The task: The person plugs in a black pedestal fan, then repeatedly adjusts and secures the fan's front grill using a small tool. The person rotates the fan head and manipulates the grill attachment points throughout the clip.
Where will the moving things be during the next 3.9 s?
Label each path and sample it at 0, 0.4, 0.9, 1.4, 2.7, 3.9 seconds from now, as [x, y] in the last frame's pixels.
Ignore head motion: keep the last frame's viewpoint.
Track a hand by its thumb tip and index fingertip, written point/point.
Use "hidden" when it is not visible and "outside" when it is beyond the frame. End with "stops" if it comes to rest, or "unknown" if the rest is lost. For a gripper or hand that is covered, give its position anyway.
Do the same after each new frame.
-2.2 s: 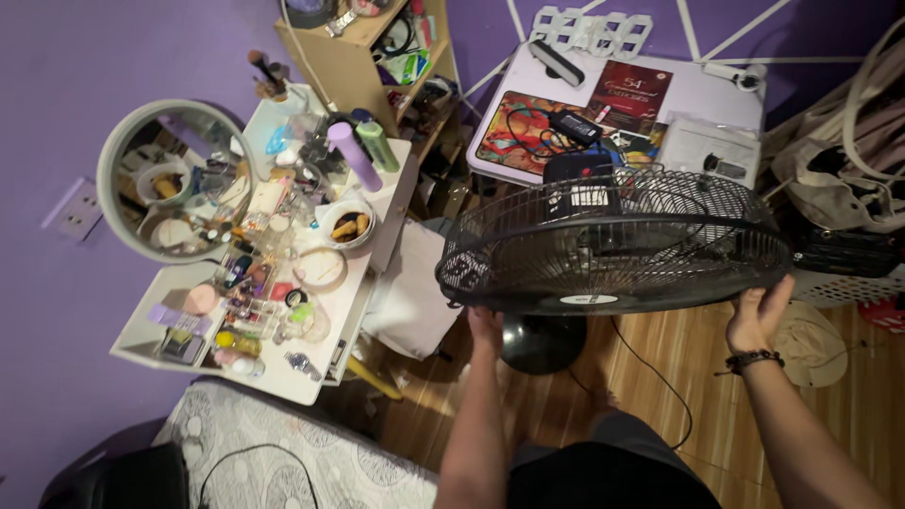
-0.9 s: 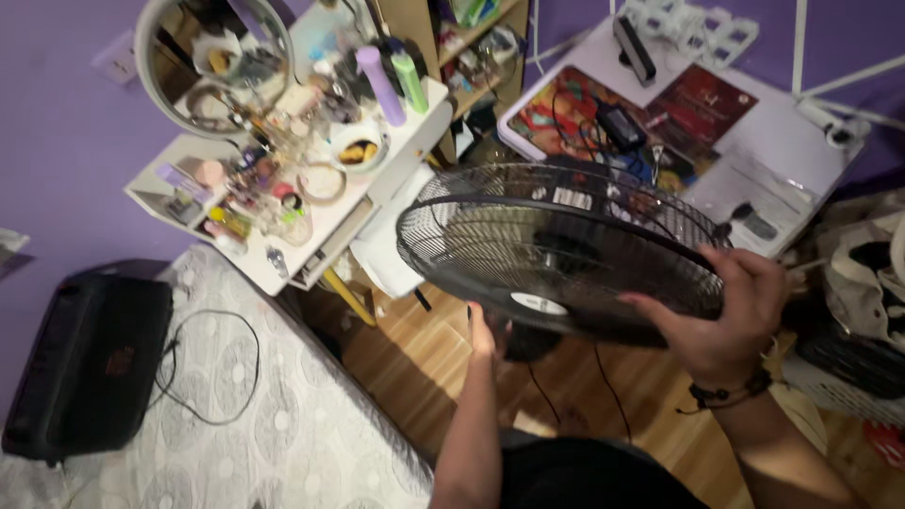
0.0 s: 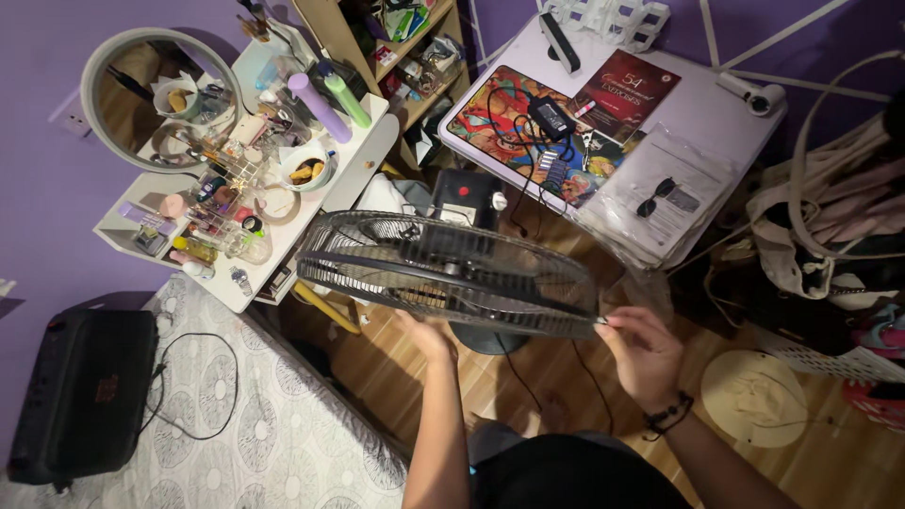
black pedestal fan: [455, 257] [461, 267] [473, 270] [484, 263] [457, 261] [459, 259]
thin black fan rim ring: [447, 283] [451, 285] [462, 284] [476, 278] [447, 280] [448, 274]
round wire front fan grill: [441, 293] [445, 301] [457, 304] [469, 296] [439, 296] [441, 293]
left hand: [395, 306]/[391, 303] [592, 344]/[599, 330] [602, 325]/[596, 319] [599, 321]/[597, 314] [591, 320]/[573, 300] [582, 308]/[567, 295]
right hand: [603, 328]/[607, 319] [597, 340]/[598, 321] [598, 326]/[608, 319] [601, 327]/[607, 317] [586, 321]/[591, 313] [580, 310]/[586, 301]

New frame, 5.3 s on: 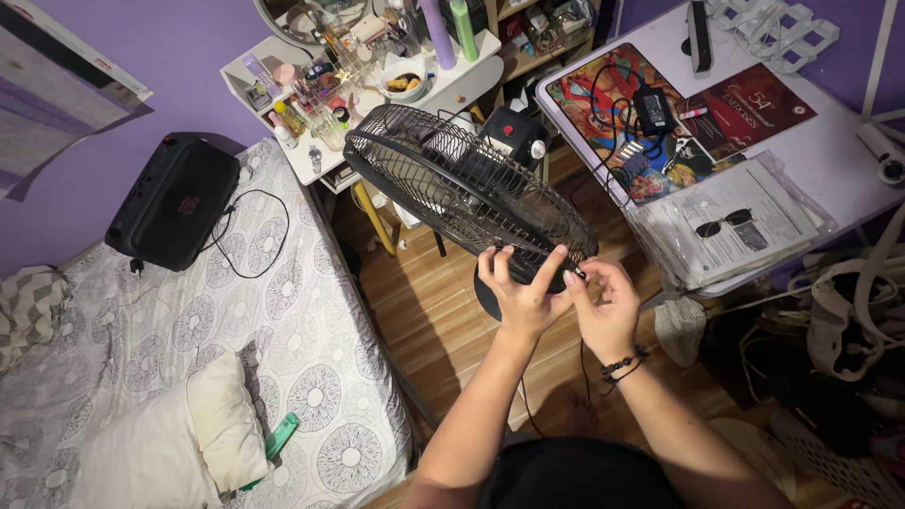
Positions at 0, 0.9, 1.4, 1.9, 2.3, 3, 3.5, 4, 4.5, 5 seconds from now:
right hand: [570, 279]/[582, 270] [585, 274]/[589, 263] [577, 276]/[581, 268] [575, 280]/[581, 269] [575, 279]/[580, 268] [568, 277]/[581, 267] [577, 278]/[599, 252] [575, 280]/[607, 270] [573, 282]/[588, 258] [569, 284]/[583, 278]

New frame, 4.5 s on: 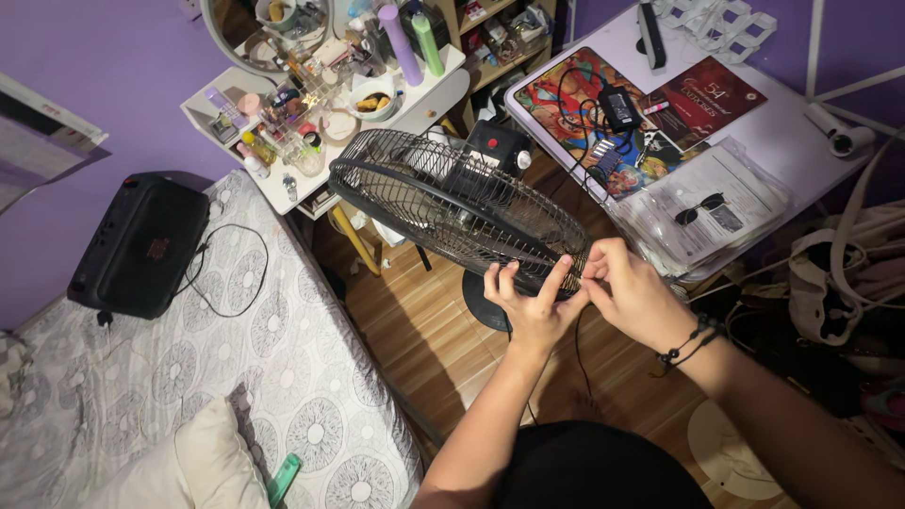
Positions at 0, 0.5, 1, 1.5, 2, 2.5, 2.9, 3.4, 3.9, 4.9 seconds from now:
black pedestal fan: [467, 201] [467, 201] [467, 193] [477, 195] [477, 200] [477, 190] [478, 193] [478, 195] [479, 198] [487, 203]
thin black fan rim ring: [455, 216] [456, 217] [455, 206] [466, 206] [466, 215] [463, 206] [466, 207] [465, 208] [467, 214] [475, 214]
round wire front fan grill: [445, 230] [445, 232] [443, 223] [459, 220] [462, 224] [456, 217] [458, 219] [455, 222] [458, 226] [467, 230]
left hand: [590, 284]/[567, 262] [589, 282]/[567, 263] [574, 280]/[581, 256] [554, 289]/[577, 240] [518, 275]/[560, 208] [527, 270]/[564, 202] [527, 270]/[551, 220] [531, 276]/[540, 226] [541, 283]/[542, 228] [567, 261]/[561, 253]
right hand: [585, 281]/[598, 255] [582, 284]/[596, 276] [611, 285]/[614, 274] [591, 297]/[582, 281] [587, 289]/[577, 280] [588, 274]/[581, 263] [574, 274]/[586, 259] [572, 256]/[579, 253] [598, 259]/[603, 265] [583, 272]/[590, 263]

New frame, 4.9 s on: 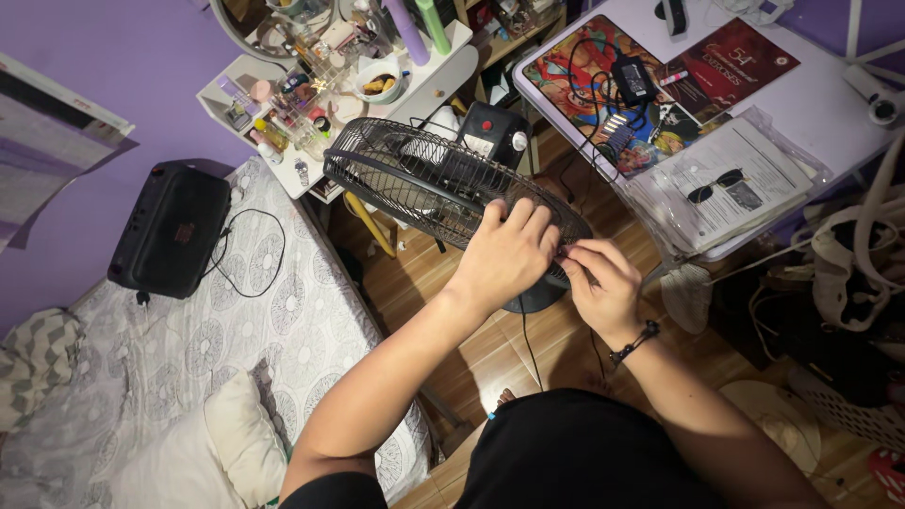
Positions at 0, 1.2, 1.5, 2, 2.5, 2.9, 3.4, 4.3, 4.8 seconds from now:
black pedestal fan: [467, 188] [468, 188] [478, 187] [478, 184] [475, 186] [485, 187] [471, 191] [467, 185] [475, 183]
round wire front fan grill: [444, 216] [447, 215] [457, 212] [461, 209] [460, 209] [468, 212] [451, 217] [442, 212] [449, 210]
left hand: [545, 246]/[540, 238] [508, 247]/[501, 186] [508, 245]/[501, 183] [506, 247]/[499, 189] [507, 241]/[502, 188] [573, 260]/[569, 248] [581, 244]/[571, 235] [576, 238]/[565, 228] [568, 256]/[570, 243]
right hand: [566, 257]/[573, 247] [570, 252]/[579, 242] [577, 247]/[593, 227] [576, 255]/[596, 256] [579, 249]/[599, 248] [594, 257]/[616, 258] [590, 251]/[615, 241] [578, 249]/[601, 240] [573, 261]/[610, 251]

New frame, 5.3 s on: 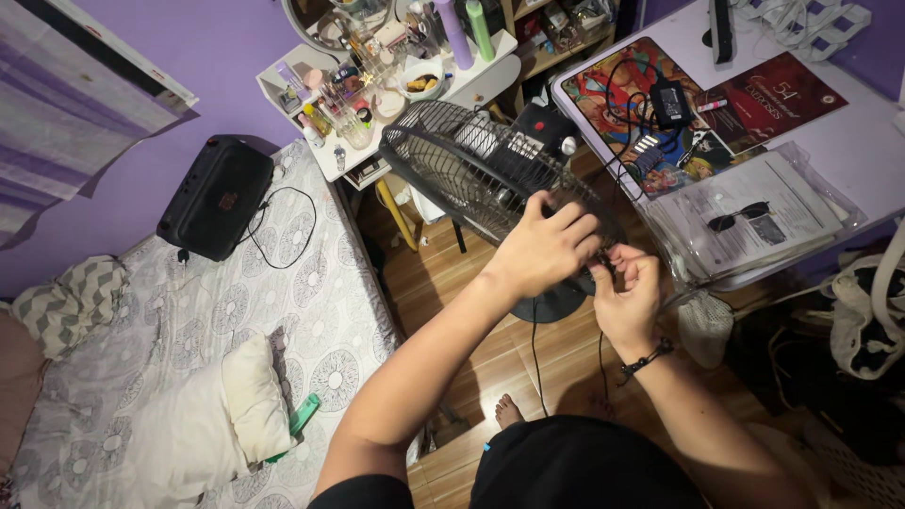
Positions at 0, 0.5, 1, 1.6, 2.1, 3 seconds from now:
thin black fan rim ring: [495, 192] [485, 198] [477, 202] [481, 212] [503, 263] [458, 278]
round wire front fan grill: [482, 206] [476, 212] [476, 223] [549, 355] stops
left hand: [573, 256]/[588, 242] [577, 260]/[589, 243] [562, 259]/[566, 248] [486, 224]/[462, 200] [433, 248]/[416, 233] [450, 406]/[446, 400]
right hand: [590, 264]/[621, 267] [605, 260]/[615, 248] [569, 276]/[574, 273] [603, 249]/[609, 247] [624, 251]/[630, 253] [600, 292]/[602, 298]

